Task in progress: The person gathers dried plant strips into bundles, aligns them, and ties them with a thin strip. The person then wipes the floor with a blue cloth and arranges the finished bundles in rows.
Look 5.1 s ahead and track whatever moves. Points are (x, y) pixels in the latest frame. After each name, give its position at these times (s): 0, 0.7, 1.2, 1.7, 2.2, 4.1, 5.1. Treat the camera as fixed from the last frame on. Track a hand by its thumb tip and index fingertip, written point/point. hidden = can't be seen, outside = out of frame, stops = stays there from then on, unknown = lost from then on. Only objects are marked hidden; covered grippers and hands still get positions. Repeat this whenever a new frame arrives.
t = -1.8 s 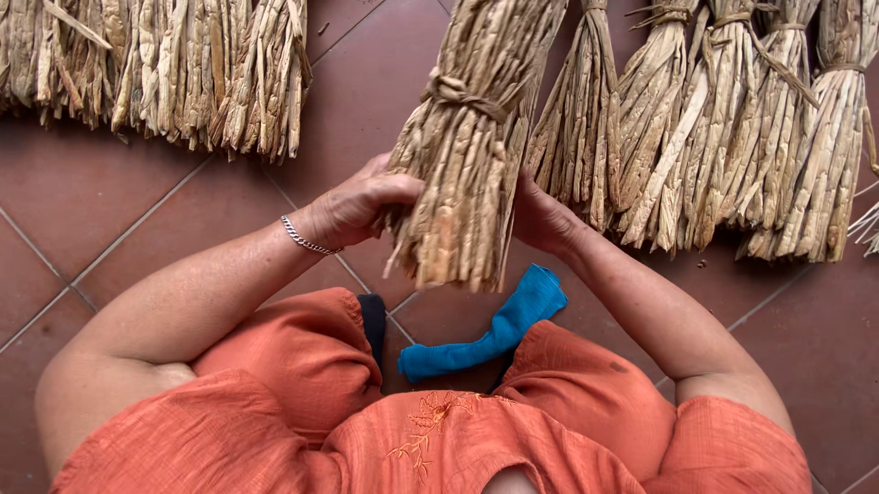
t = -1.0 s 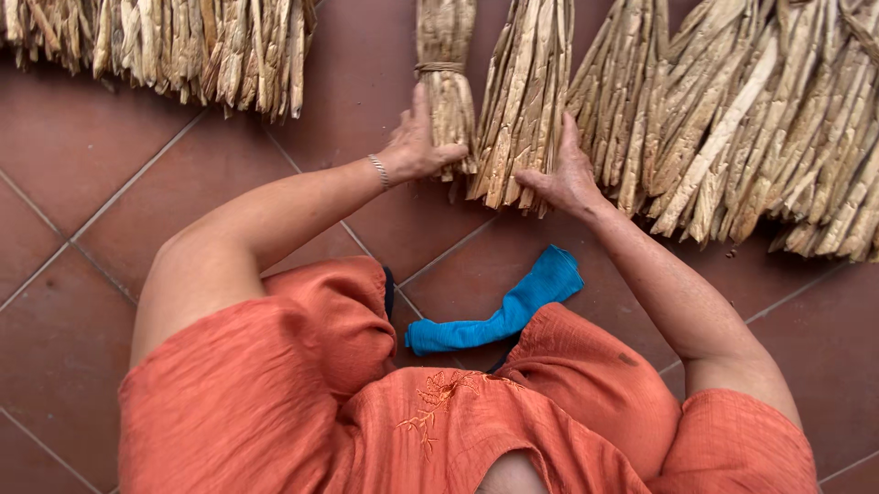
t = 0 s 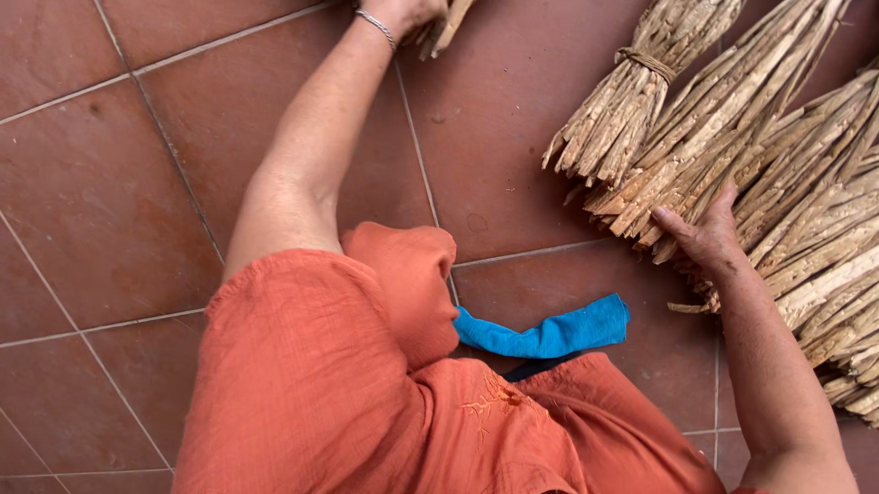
flared tied bundle of dried strips: (445, 21) outside outside (504, 10) (569, 22) (531, 34) (531, 34)
thick tied bundle of dried strips: (423, 9) (423, 9) outside outside outside (464, 15) (464, 15)
left hand: (443, 20)/(433, 23) (484, 18)/outside outside (444, 24)/outside (515, 108)/(483, 18) unknown
right hand: (655, 211)/(723, 171) (666, 188)/(739, 153) (656, 196)/(720, 166) (646, 204)/(726, 172) (654, 202)/(731, 173) (653, 202)/(733, 175) (656, 196)/(733, 170)

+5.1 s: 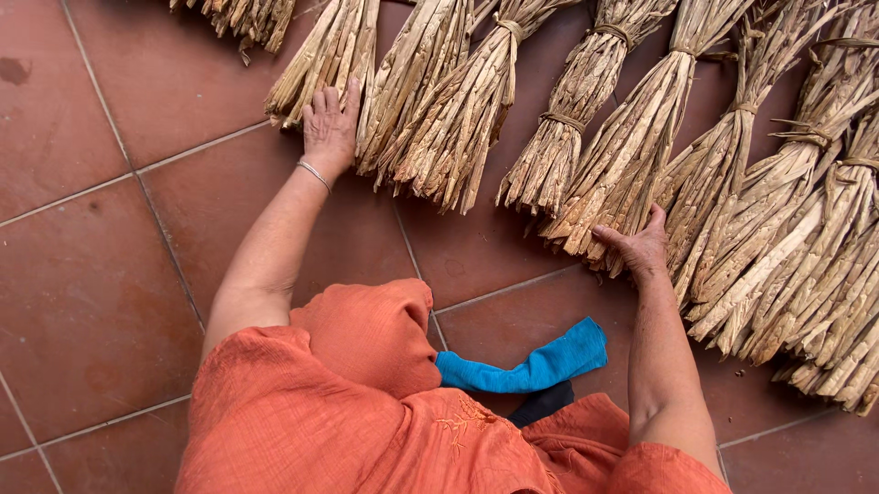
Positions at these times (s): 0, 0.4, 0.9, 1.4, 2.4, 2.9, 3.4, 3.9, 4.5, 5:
blue cloth: (530, 370) (530, 370) (530, 370) (530, 370) (464, 367) (546, 268) (482, 289) (435, 394) (151, 333) (56, 214)
flared tied bundle of dried strips: (643, 134) (643, 134) (638, 177) (690, 106) stops
flared tied bundle of dried strips: (471, 107) (471, 107) (505, 139) (562, 91) stops
thick tied bundle of dried strips: (413, 75) (413, 75) (454, 117) (476, 89) stops
pale tied bundle of dried strips: (331, 55) (337, 70) (408, 74) (376, 75) stops
left hand: (335, 133)/(353, 72) (349, 95)/(315, 24) (415, 142)/(405, 65) (418, 218)/(458, 170) (448, 256)/(471, 214) (543, 291)/(540, 280) (505, 300)/(492, 279) (404, 350)/(394, 322) (147, 282)/(201, 256) (60, 179)/(60, 132)
right hand: (595, 229)/(652, 202) (593, 234)/(650, 205) (624, 221)/(679, 196) (494, 228)/(517, 193) (505, 363)/(495, 344) (572, 255)/(578, 219) (523, 343)/(530, 294) (435, 419)/(464, 330) (118, 413)/(226, 247) (166, 197)/(196, 186)

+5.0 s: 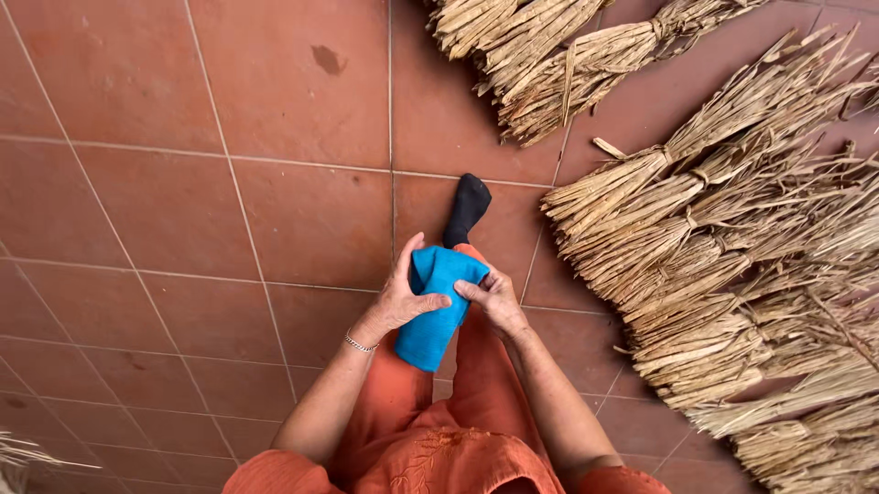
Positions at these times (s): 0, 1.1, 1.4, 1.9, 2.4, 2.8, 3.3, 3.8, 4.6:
blue cloth: (437, 305) (364, 124) (356, 120) (349, 107) stops
knotted bundle of dried strips: (529, 38) (529, 38) (529, 38) (529, 38) (466, 24) (485, 23) (471, 31) (522, 182) (522, 182)
straight tied bundle of dried strips: hidden (486, 54) (486, 54) (486, 54) (486, 54) (495, 60) (466, 90) (514, 130) (529, 149)
loose tied bundle of dried strips: (591, 71) (591, 71) (591, 71) (591, 71) (591, 71) (532, 81) (510, 63) (509, 79) (494, 76)
left hand: (449, 300)/(419, 235) (336, 139)/(353, 92) (340, 132)/(368, 104) (412, 88)/(416, 21) (410, 90)/(416, 30) (444, 73)/(455, 49) (430, 94)/(448, 20) (463, 152)/(488, 123) (465, 74)/(470, 59)
right hand: (459, 284)/(460, 265) (389, 178)/(400, 170) (439, 169)/(452, 167) (459, 84)/(507, 84) (468, 133)/(510, 141) (464, 106)/(524, 130) (472, 103)/(495, 78) (463, 150)/(457, 125) (498, 177)/(506, 179)

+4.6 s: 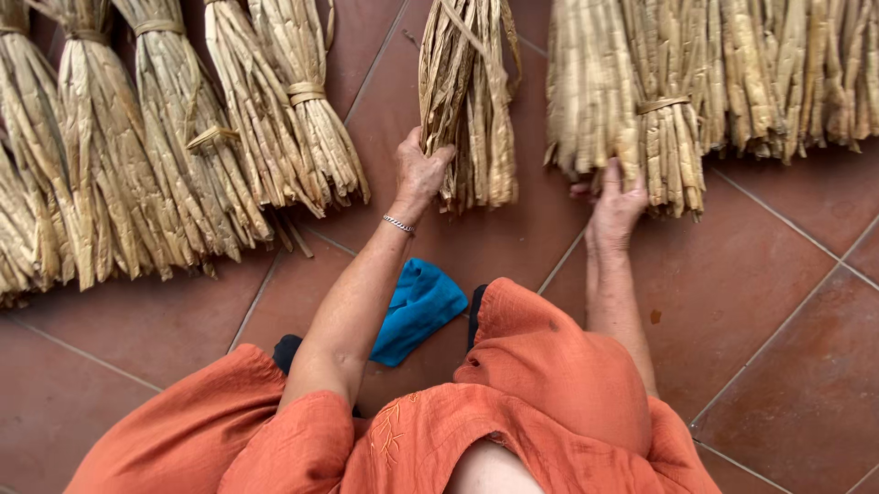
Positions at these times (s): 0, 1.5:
straight tied bundle of dried strips: (596, 89) (604, 44)
loose tied bundle of dried strips: (467, 96) (469, 68)
left hand: (454, 147)/(442, 136) (417, 139)/(392, 116)
right hand: (608, 159)/(615, 150) (529, 108)/(547, 72)

